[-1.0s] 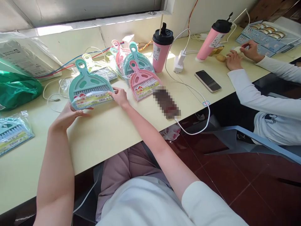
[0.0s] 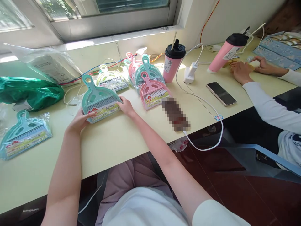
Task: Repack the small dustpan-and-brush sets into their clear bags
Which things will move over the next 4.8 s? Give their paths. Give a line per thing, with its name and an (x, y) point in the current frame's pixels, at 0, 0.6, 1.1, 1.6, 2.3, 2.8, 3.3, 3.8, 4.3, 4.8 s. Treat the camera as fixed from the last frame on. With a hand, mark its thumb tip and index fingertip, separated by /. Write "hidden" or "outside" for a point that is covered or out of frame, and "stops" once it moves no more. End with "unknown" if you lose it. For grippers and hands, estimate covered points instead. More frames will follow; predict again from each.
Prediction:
teal dustpan-and-brush set in clear bag: (100, 102) (96, 105) (7, 133) (20, 138) (15, 143) stops
pink dustpan: (154, 92) (154, 92) (154, 92) (154, 92) (146, 88) (103, 100) (110, 104) stops
pink hand brush: (152, 88) (152, 88) (152, 88) (152, 88) (145, 84) (101, 98) (108, 100) stops
colorful paper label card: (157, 98) (157, 98) (157, 98) (157, 98) (149, 94) (109, 101) (112, 112) (111, 113) stops
clear plastic bag: (155, 94) (155, 94) (155, 94) (155, 94) (147, 90) (105, 101) (110, 107) stops
left hand: (99, 113)/(95, 106) (93, 120)/(94, 108) (9, 149)/(10, 141) outside (60, 109)/(67, 103) (92, 101)/(107, 98) (97, 105)/(104, 101) (98, 106)/(104, 101) (97, 105)/(103, 101) (96, 105)/(101, 100)
right hand: (115, 102)/(115, 99) (110, 107)/(115, 100) (112, 108)/(111, 107) (112, 110)/(109, 110) (138, 98)/(137, 87) (105, 117)/(100, 108) (110, 116)/(107, 114) (113, 115)/(111, 115) (115, 114)/(111, 116) (114, 115)/(110, 112)

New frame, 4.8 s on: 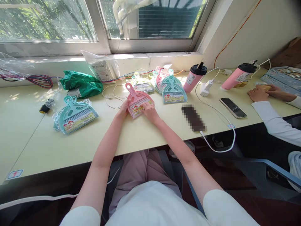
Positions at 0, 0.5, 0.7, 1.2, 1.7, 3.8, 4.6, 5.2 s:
pink dustpan: (139, 102) (139, 102) (139, 102) (130, 100) (132, 99) (139, 101) (143, 111) (133, 106)
pink hand brush: (138, 99) (138, 99) (138, 99) (128, 98) (130, 96) (137, 100) (145, 107) (158, 101)
colorful paper label card: (140, 107) (140, 108) (140, 109) (134, 102) (135, 103) (158, 106) hidden hidden
clear plastic bag: (140, 104) (140, 104) (140, 104) (132, 102) (133, 103) (105, 98) stops
left hand: (132, 100)/(135, 97) (133, 101)/(136, 98) (133, 101)/(136, 98) (124, 99)/(125, 95) (123, 98)/(126, 95) (130, 94)/(134, 95) (141, 100)/(146, 102) (126, 99)/(126, 104)
right hand: (142, 110)/(139, 107) (145, 107)/(142, 110) (144, 109)/(141, 108) (144, 106)/(142, 109) (141, 104)/(141, 109) (160, 99)/(163, 94) (151, 99)/(150, 106) (166, 95)/(163, 101)

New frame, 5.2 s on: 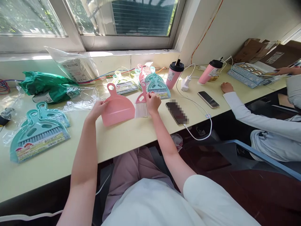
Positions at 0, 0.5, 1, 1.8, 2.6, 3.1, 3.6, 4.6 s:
pink dustpan: (117, 108) (121, 113) (113, 103) (129, 109) (127, 109) (119, 102) (118, 103) (122, 101)
pink hand brush: (142, 100) (145, 106) (140, 96) (129, 106) (125, 106) (117, 99) (116, 100) (120, 99)
colorful paper label card: hidden hidden hidden hidden hidden (143, 104) (139, 105) (131, 105)
left hand: (108, 100)/(109, 106) (112, 107)/(112, 108) (106, 96)/(107, 97) (126, 104)/(127, 99) (120, 104)/(122, 103) (113, 106)/(112, 99) (114, 104)/(112, 96) (119, 103)/(115, 96)
right hand: (149, 93)/(147, 100) (150, 100)/(150, 100) (147, 90)/(146, 91) (133, 100)/(134, 96) (136, 96)/(134, 98) (138, 106)/(139, 100) (137, 102)/(137, 91) (129, 104)/(131, 104)

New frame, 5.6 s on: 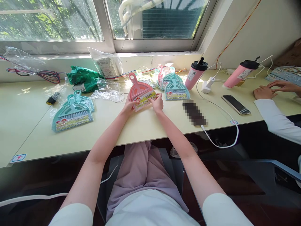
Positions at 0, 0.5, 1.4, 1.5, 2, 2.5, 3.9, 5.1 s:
pink dustpan: (141, 94) (141, 92) (143, 93) (142, 95) (140, 100) (140, 95) (144, 88) (141, 91)
pink hand brush: (139, 90) (140, 89) (141, 91) (140, 92) (138, 97) (138, 93) (143, 85) (140, 88)
clear plastic bag: (108, 92) (108, 92) (108, 90) (109, 90) (109, 90) (110, 79) (139, 87) (140, 92)
left hand: (140, 103)/(137, 89) (140, 101)/(137, 91) (120, 98)/(120, 96) (120, 98)/(122, 98) (116, 97)/(118, 97) (117, 90)/(120, 88) (137, 100)/(137, 92) (138, 99)/(138, 90)
right hand: (148, 98)/(155, 95) (146, 97)/(148, 96) (147, 98)/(150, 96) (147, 99)/(150, 97) (145, 102)/(147, 99) (145, 99)/(147, 97) (149, 94)/(151, 93) (146, 98)/(148, 95)

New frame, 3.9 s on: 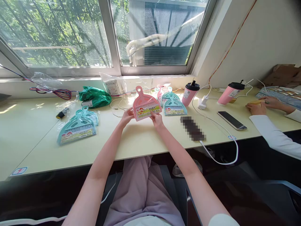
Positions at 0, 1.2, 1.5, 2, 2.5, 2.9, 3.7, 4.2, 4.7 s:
pink dustpan: (146, 105) (143, 108) (143, 109) (143, 109) (144, 108) (144, 109) (143, 108) (147, 104) (153, 100)
pink hand brush: (144, 102) (142, 105) (141, 106) (141, 106) (143, 105) (142, 106) (141, 106) (146, 101) (153, 97)
colorful paper label card: (148, 110) (146, 114) (147, 115) (147, 115) (148, 114) (147, 115) (147, 114) (149, 110) (154, 106)
clear plastic bag: (141, 104) (142, 109) (143, 110) (143, 110) (145, 110) (144, 111) (144, 110) (148, 106) (154, 102)
left hand: (139, 116)/(139, 109) (139, 115)/(140, 107) (140, 118)/(140, 108) (141, 118)/(141, 107) (143, 120)/(143, 109) (142, 120)/(144, 108) (142, 119)/(142, 109) (145, 113)/(146, 108) (150, 128)/(154, 116)
right hand: (150, 111)/(152, 109) (147, 114)/(149, 111) (148, 114)/(149, 111) (146, 115)/(149, 112) (149, 114)/(150, 110) (151, 110)/(151, 109) (150, 111)/(151, 108) (152, 110)/(155, 107) (157, 109)/(160, 103)

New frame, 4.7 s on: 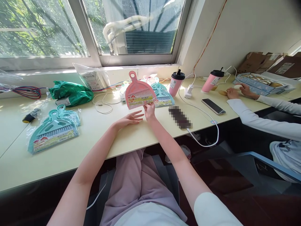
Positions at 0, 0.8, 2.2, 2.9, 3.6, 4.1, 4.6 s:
pink dustpan: (139, 92) (132, 102) (133, 102) (127, 102) (119, 104) (127, 106) (127, 107)
pink hand brush: (138, 89) (130, 99) (131, 99) (125, 99) (118, 102) (125, 103) (126, 104)
colorful paper label card: (141, 99) (136, 108) (136, 108) (131, 108) (123, 109) (130, 112) (130, 113)
clear plastic bag: (140, 94) (133, 104) (134, 104) (128, 104) (121, 107) (128, 108) (129, 108)
left hand: (138, 122)/(142, 110) (131, 110)/(131, 104) (132, 112)/(130, 105) (125, 111)/(124, 105) (116, 113)/(117, 106) (123, 116)/(123, 110) (124, 116)/(123, 107)
right hand: (144, 101)/(146, 96) (139, 106)/(140, 102) (139, 105)/(140, 103) (137, 104)/(139, 107) (136, 104)/(135, 106) (138, 104)/(138, 105) unknown

